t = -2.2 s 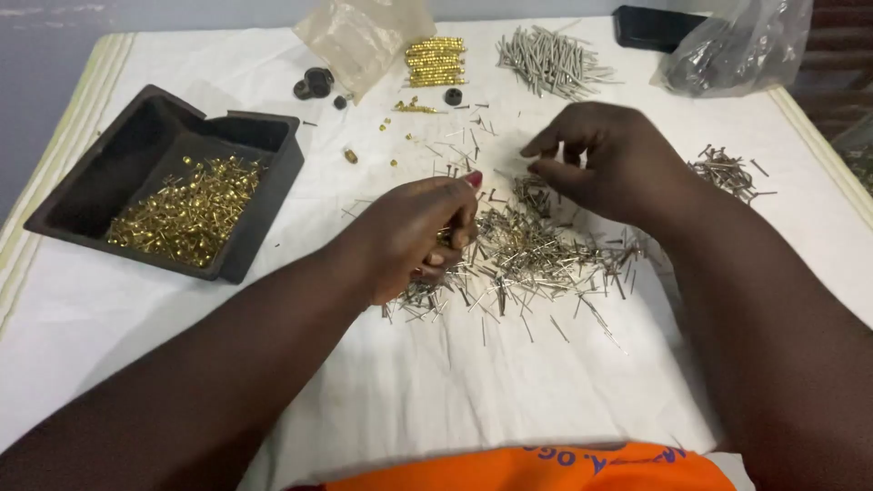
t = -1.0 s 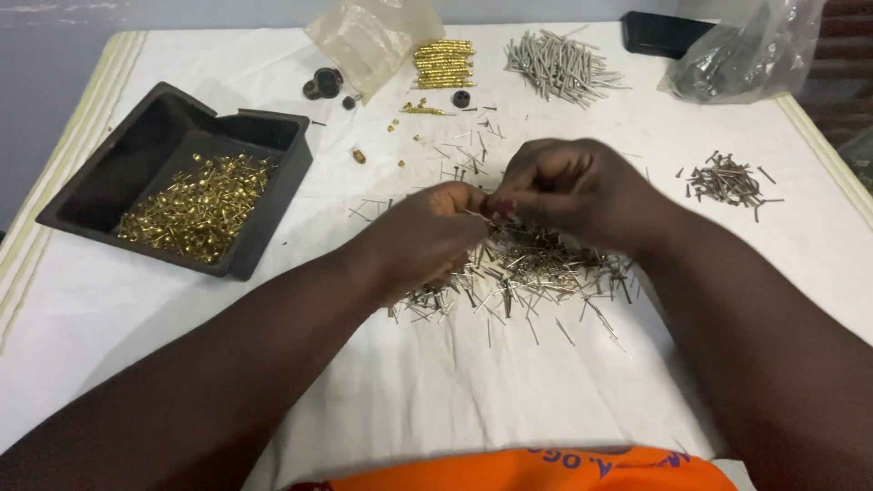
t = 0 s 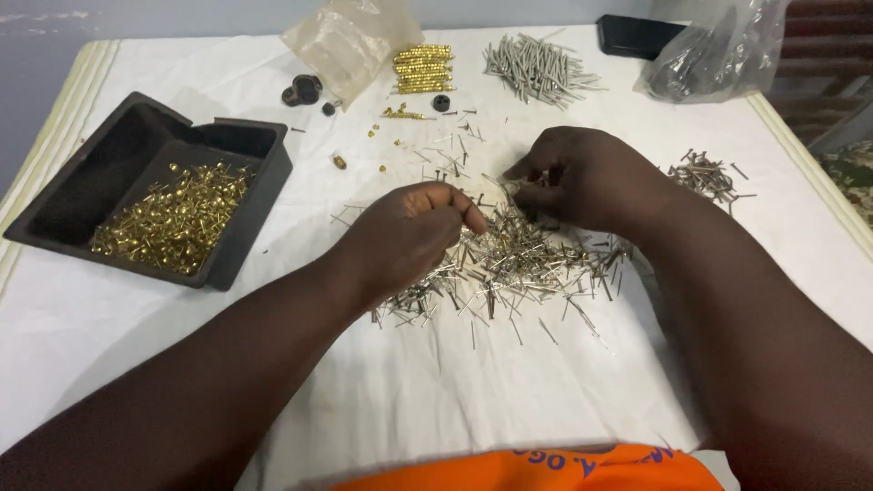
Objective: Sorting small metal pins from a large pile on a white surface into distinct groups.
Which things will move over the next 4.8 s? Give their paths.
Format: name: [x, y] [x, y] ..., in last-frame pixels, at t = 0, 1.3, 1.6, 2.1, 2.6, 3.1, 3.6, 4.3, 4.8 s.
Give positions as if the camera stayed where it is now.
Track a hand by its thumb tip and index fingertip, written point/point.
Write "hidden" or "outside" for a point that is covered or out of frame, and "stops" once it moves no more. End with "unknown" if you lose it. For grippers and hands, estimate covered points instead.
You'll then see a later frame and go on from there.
left hand: [449, 223]/[478, 233] [468, 225]/[486, 227] [466, 218]/[479, 219] [475, 206]/[457, 215] [479, 228]/[476, 224] [476, 251]/[482, 248] [470, 247]/[476, 247] stops
right hand: [523, 197]/[522, 179] [521, 178]/[526, 181] [492, 207]/[496, 209] [528, 191]/[526, 181] [520, 217]/[533, 206] [524, 202]/[528, 197] [524, 210]/[529, 193] [537, 180]/[537, 169] [535, 180]/[536, 172]

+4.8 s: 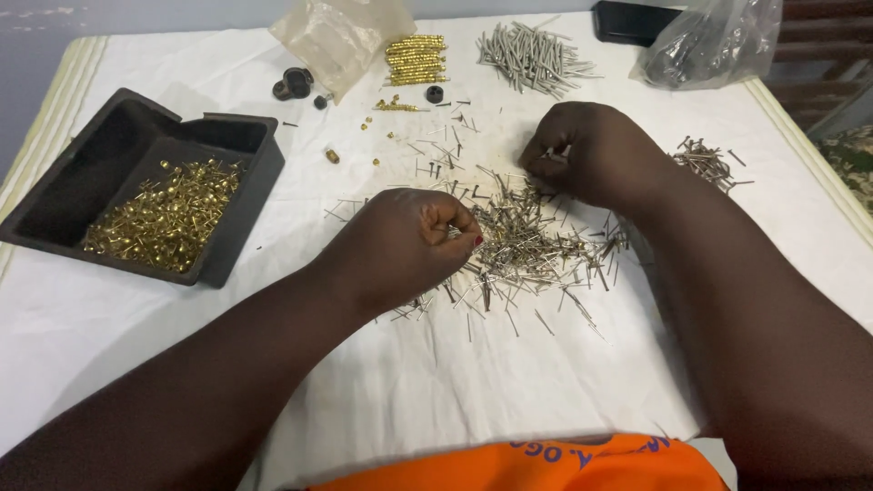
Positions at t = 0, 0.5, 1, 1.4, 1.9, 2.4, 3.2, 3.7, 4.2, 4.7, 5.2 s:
bunch of small gold pins: hidden hidden hidden [436, 251] [439, 240] [445, 243] [431, 234] [425, 239] [437, 259] [443, 268] hidden
left hand: [469, 236]/[474, 236] [473, 243]/[478, 247] [455, 218]/[478, 214] [446, 236]/[476, 233] [451, 180]/[479, 211] [448, 161]/[491, 214] [457, 199]/[484, 215] [458, 197]/[474, 215] [473, 225]/[486, 233] [468, 243]/[486, 249] [504, 275]/[512, 279]
right hand: [531, 172]/[531, 163] [530, 165]/[533, 164] [488, 179]/[481, 191] [531, 175]/[536, 164] [529, 188]/[537, 177] [519, 166]/[523, 171] [575, 181]/[571, 174] [539, 199]/[536, 192] [540, 207]/[554, 203] [519, 191]/[526, 176] [513, 199]/[529, 187]

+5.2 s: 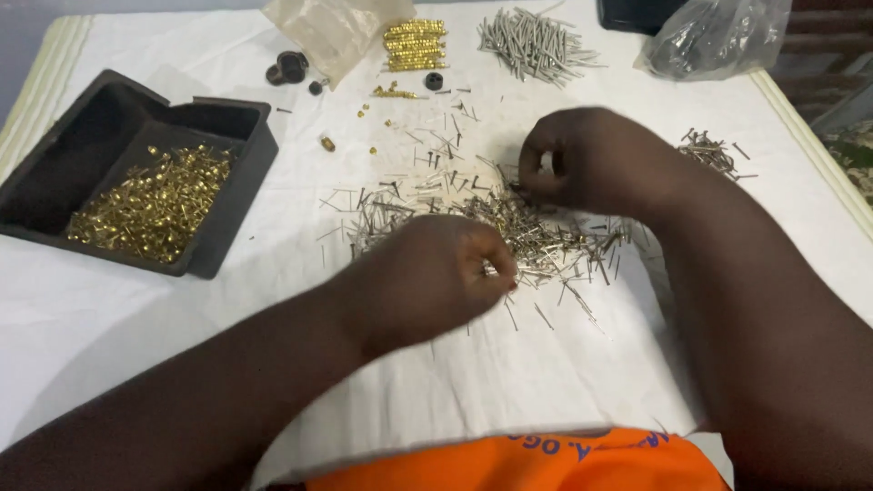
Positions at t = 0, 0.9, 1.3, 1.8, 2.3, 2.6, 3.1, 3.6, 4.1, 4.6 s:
bunch of small gold pins: hidden hidden hidden [424, 209] [462, 242] [473, 241] [476, 253] [477, 253] [472, 242] [459, 241]
a few gold pins: hidden hidden hidden hidden [557, 121] [557, 118] [530, 142] [498, 170] hidden hidden
left hand: [508, 267]/[515, 270] [465, 189]/[456, 200] [453, 192]/[442, 213] [444, 161]/[461, 172] [462, 204]/[516, 212] [476, 262]/[516, 219] [466, 244]/[518, 223] [467, 253]/[521, 232] [439, 172]/[517, 204] [423, 147]/[507, 189]
right hand: [516, 189]/[533, 177] [601, 251]/[589, 246] [570, 244]/[579, 240] [553, 185]/[555, 191] [569, 115]/[566, 138] [574, 110]/[558, 125] [568, 116]/[534, 124] [572, 98]/[477, 122] [508, 182]/[494, 167] [475, 252]/[474, 234]

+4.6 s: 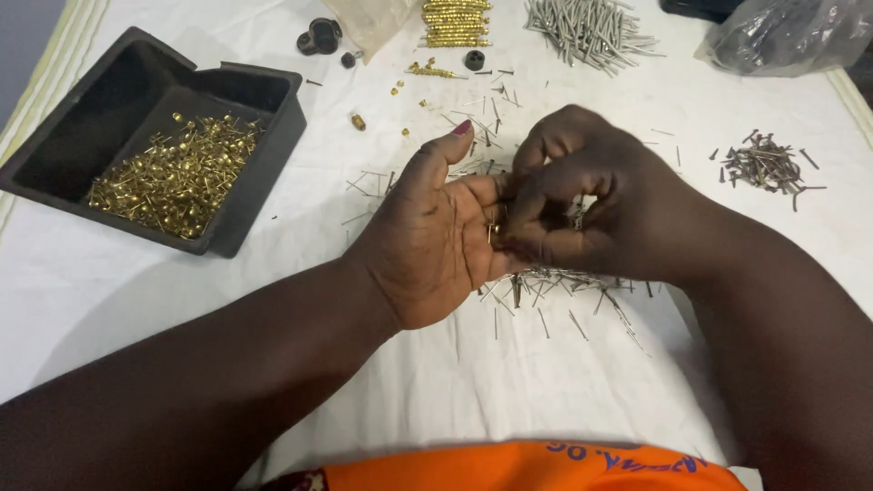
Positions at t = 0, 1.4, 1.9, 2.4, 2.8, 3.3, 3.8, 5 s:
bunch of small gold pins: [496, 235] [517, 218] [513, 217] [518, 214] [514, 218] [510, 218] [508, 222] [467, 175]
left hand: [467, 130]/[553, 181] [430, 112]/[553, 164] [423, 110]/[547, 164] [422, 111]/[553, 165] [425, 116]/[554, 168] [425, 113]/[566, 166] [431, 115]/[558, 174] [378, 60]/[502, 133]
right hand: [512, 248]/[514, 229] [545, 202]/[551, 188] [543, 214]/[542, 200] [553, 202]/[545, 179] [544, 243]/[540, 233] [531, 243]/[528, 231] [535, 246]/[526, 228] [573, 138]/[576, 115]

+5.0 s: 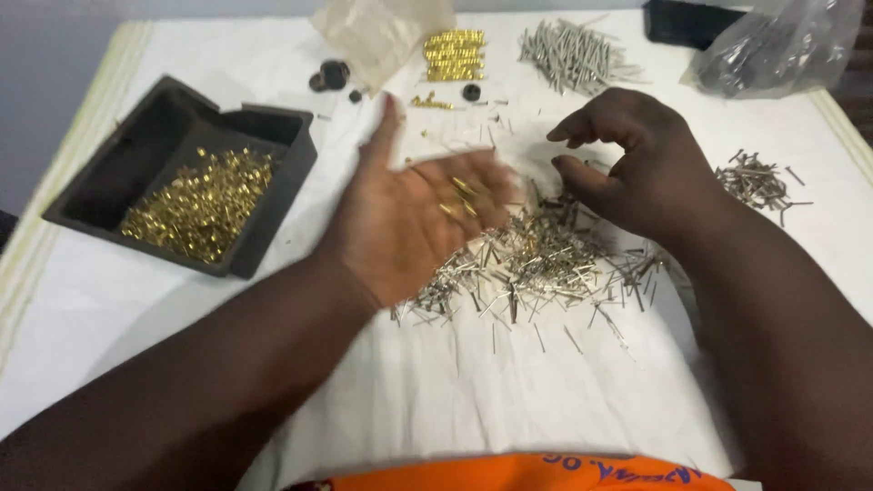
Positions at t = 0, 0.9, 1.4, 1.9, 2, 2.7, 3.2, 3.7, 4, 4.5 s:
left hand: [379, 100]/[492, 159] [457, 210]/[489, 207] [480, 203]/[472, 204] [521, 241]/[529, 233] [530, 281]/[532, 282] [488, 243]/[501, 251] [495, 255]/[493, 265] [484, 243]/[491, 257] [487, 214]/[492, 218] [498, 222]/[497, 238]
right hand: [562, 161]/[564, 140] [590, 163]/[592, 166] [619, 233]/[623, 232] [570, 275]/[556, 271] [573, 270]/[559, 264] [559, 263]/[562, 263] [604, 170]/[586, 170] [531, 266]/[543, 271] [533, 251]/[544, 247] [524, 261]/[525, 258]

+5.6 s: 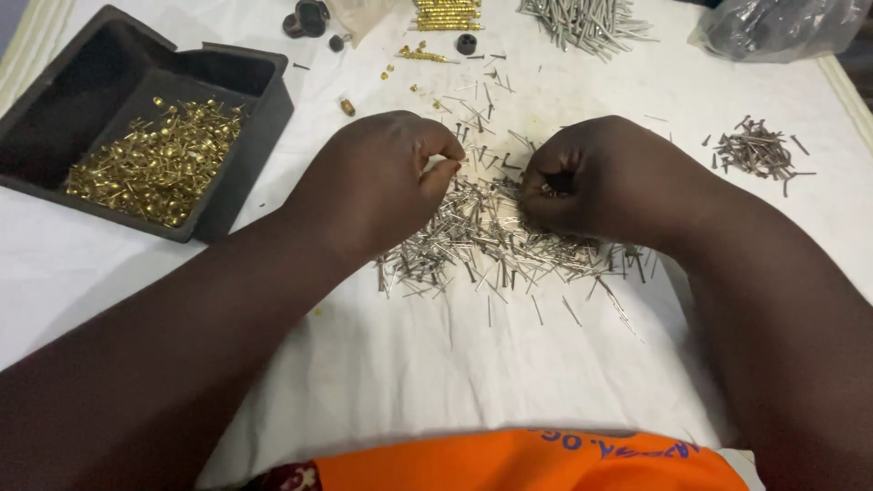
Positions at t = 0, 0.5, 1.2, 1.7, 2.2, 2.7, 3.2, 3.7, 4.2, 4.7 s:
left hand: [451, 162]/[453, 158] [444, 196]/[454, 204] [464, 183]/[458, 190] [452, 172]/[445, 186] [451, 138]/[447, 148] [494, 221]/[510, 214] [492, 219]/[512, 213] [487, 204]/[475, 222] [501, 215]/[485, 200] [496, 218]/[476, 218]
right hand: [537, 211]/[545, 230] [595, 106]/[594, 104] [498, 199]/[513, 220] [560, 139]/[566, 145] [559, 136]/[575, 143] [530, 229]/[522, 228] [585, 123]/[595, 127] [511, 235]/[520, 233] [740, 123]/[742, 118] [664, 166]/[664, 159]

